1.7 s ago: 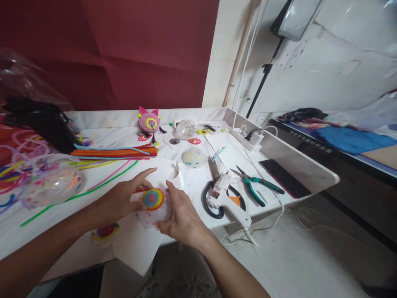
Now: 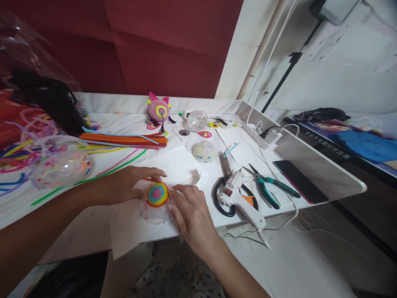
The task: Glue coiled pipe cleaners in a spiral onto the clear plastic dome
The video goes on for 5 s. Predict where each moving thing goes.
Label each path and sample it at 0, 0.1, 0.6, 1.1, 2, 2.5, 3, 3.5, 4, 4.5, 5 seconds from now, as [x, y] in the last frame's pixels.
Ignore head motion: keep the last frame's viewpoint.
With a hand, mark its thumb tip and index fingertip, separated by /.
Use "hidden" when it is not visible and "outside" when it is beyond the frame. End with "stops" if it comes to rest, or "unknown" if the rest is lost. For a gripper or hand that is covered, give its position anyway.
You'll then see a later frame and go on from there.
clear plastic dome with rainbow spiral: [156, 201] [156, 201] [157, 202] [156, 202] [155, 205] [149, 211] [142, 215] [143, 211] [143, 210] [138, 215] [149, 210]
orange pipe cleaner: [149, 180] [149, 179] [155, 174] [160, 169] [160, 173] [159, 177] [160, 182] [160, 185] [158, 181] [155, 180] [168, 180]
white paper sheet with cutout: [146, 211] [146, 211] [146, 211] [146, 211] [146, 211] [159, 193] [158, 194] [158, 194] [158, 194] [158, 194] [167, 196]
left hand: [152, 195]/[164, 177] [153, 195]/[163, 177] [154, 194]/[161, 183] [142, 198]/[148, 188] [146, 207]/[142, 188] [111, 245]/[112, 223] [122, 229]/[136, 213] [142, 220]/[151, 214] [143, 214]/[151, 216] [131, 231]/[140, 211] [140, 225]/[149, 207]
right hand: [169, 203]/[164, 192] [168, 203]/[163, 193] [170, 197]/[169, 202] [170, 196]/[169, 201] [169, 202]/[161, 204] [164, 207]/[156, 215] [153, 217]/[147, 225] [158, 214]/[147, 220] [159, 206]/[148, 209] [153, 206]/[143, 209] [165, 206]/[155, 208]

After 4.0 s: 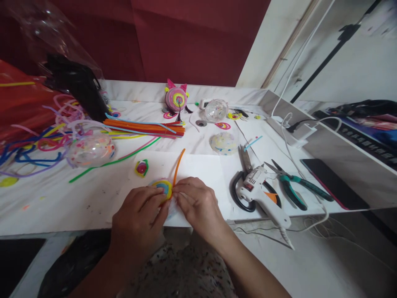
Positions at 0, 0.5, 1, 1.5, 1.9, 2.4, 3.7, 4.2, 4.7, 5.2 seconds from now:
clear plastic dome with rainbow spiral: [163, 194] [158, 198] [168, 194] [169, 189] [165, 189] [160, 188] [156, 185] [161, 186] [159, 185] [158, 185]
orange pipe cleaner: [177, 168] [174, 167] [187, 168] [197, 170] [195, 173] [188, 169] [180, 174] [186, 175] [184, 176] [198, 170]
white hot glue gun: [261, 195] [261, 195] [261, 195] [261, 195] [261, 195] [261, 195] [257, 181] [262, 186] [238, 187] [208, 188]
white paper sheet with cutout: [183, 178] [183, 178] [188, 183] [192, 190] [183, 199] [183, 206] stops
left hand: [165, 198]/[171, 200] [152, 212]/[161, 195] [160, 207]/[168, 192] [169, 195]/[168, 188] [164, 191]/[161, 188] [158, 190]/[159, 182] [153, 184]/[152, 177] [155, 188]/[159, 182] [156, 187]/[161, 169] [154, 189]/[158, 167]
right hand: [178, 192]/[167, 194] [172, 191]/[163, 193] [183, 192]/[174, 193] [183, 193]/[173, 196] [182, 195]/[173, 187] [181, 186]/[170, 185] [267, 205]/[255, 186] [266, 201]/[265, 178] unknown

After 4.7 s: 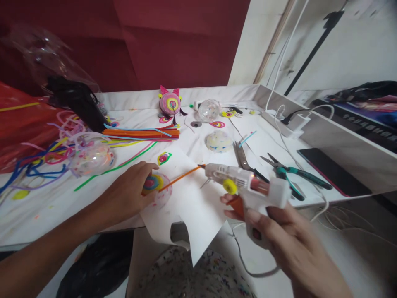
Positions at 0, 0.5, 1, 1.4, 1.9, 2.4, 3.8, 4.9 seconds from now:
orange pipe cleaner: [180, 177] [193, 170] [196, 168] [196, 169] [191, 173] [189, 173] [167, 188] [196, 169]
white hot glue gun: [231, 183] [199, 186] [197, 184] [197, 185] [201, 190] [201, 191] [196, 177] [206, 187]
left hand: [153, 189]/[158, 172] [151, 191]/[155, 170] [152, 191]/[154, 171] [152, 192]/[153, 172] [152, 192]/[152, 174] [153, 191]/[152, 173] [151, 192]/[151, 173] [149, 188]/[148, 173]

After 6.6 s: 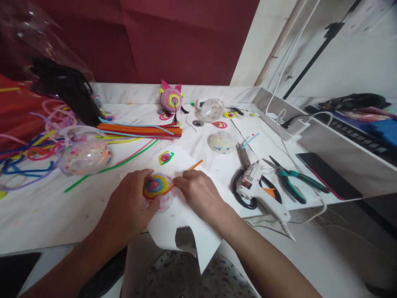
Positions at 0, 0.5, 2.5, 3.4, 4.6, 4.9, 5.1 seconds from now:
clear plastic dome with rainbow spiral: [158, 190] [158, 190] [156, 192] [156, 192] [155, 180] [157, 177] [157, 177]
orange pipe cleaner: [191, 168] [179, 158] [132, 164] hidden hidden hidden hidden
white paper sheet with cutout: [185, 211] [185, 211] [185, 211] [185, 211] [172, 225] [166, 226] [162, 217]
left hand: [152, 192]/[152, 173] [152, 193]/[153, 174] [155, 190]/[161, 167] [151, 190]/[159, 163] [154, 174]/[164, 165] [155, 171]/[171, 162] [155, 171]/[172, 152]
right hand: [180, 184]/[175, 186] [174, 180]/[167, 182] [166, 175]/[154, 165] [177, 189]/[161, 169] [179, 200]/[177, 176] [176, 191]/[172, 174] [172, 177]/[164, 167]

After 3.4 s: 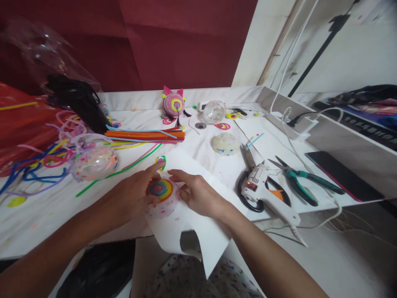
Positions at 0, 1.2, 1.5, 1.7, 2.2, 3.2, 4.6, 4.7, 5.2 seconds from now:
clear plastic dome with rainbow spiral: [161, 195] [160, 184] stops
white paper sheet with cutout: [189, 215] [177, 227] [171, 227] [167, 218] stops
left hand: [156, 194]/[163, 167] [158, 178]/[168, 169] [160, 175]/[174, 165] [160, 175]/[175, 156] [160, 174]/[174, 157] [158, 179]/[167, 155] [157, 178]/[164, 161] [157, 178]/[164, 155] [157, 180]/[163, 157]
right hand: [181, 193]/[165, 173] [184, 203]/[181, 179] [180, 195]/[176, 177] [176, 180]/[168, 171] [176, 178]/[163, 175] [173, 179]/[162, 177] [175, 179]/[164, 180] [176, 178]/[164, 180] [178, 178]/[167, 183]

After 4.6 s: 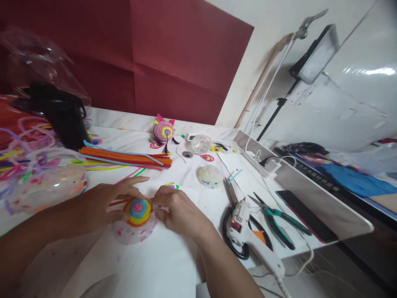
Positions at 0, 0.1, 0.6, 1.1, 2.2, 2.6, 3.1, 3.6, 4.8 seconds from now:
clear plastic dome with rainbow spiral: [136, 219] [137, 218] [139, 219] [139, 220] [137, 218] [140, 217] [140, 218] [143, 217] [146, 217]
orange pipe cleaner: [118, 202] [119, 202] [120, 201] [118, 200] [125, 199] [132, 201] [127, 201] [129, 198] hidden
left hand: [136, 212]/[148, 191] [136, 212]/[149, 183] [136, 216]/[148, 185] [137, 215]/[148, 187] [138, 219]/[144, 202] [142, 215]/[150, 195] [138, 211]/[145, 192] [144, 209]/[150, 197] [139, 210]/[151, 191]
right hand: [157, 213]/[144, 214] [159, 213]/[144, 215] [161, 213]/[147, 220] [158, 216]/[144, 216] [153, 217]/[146, 207] [158, 217]/[150, 206] [157, 216]/[145, 204] [157, 220]/[152, 207] [156, 220]/[156, 199]

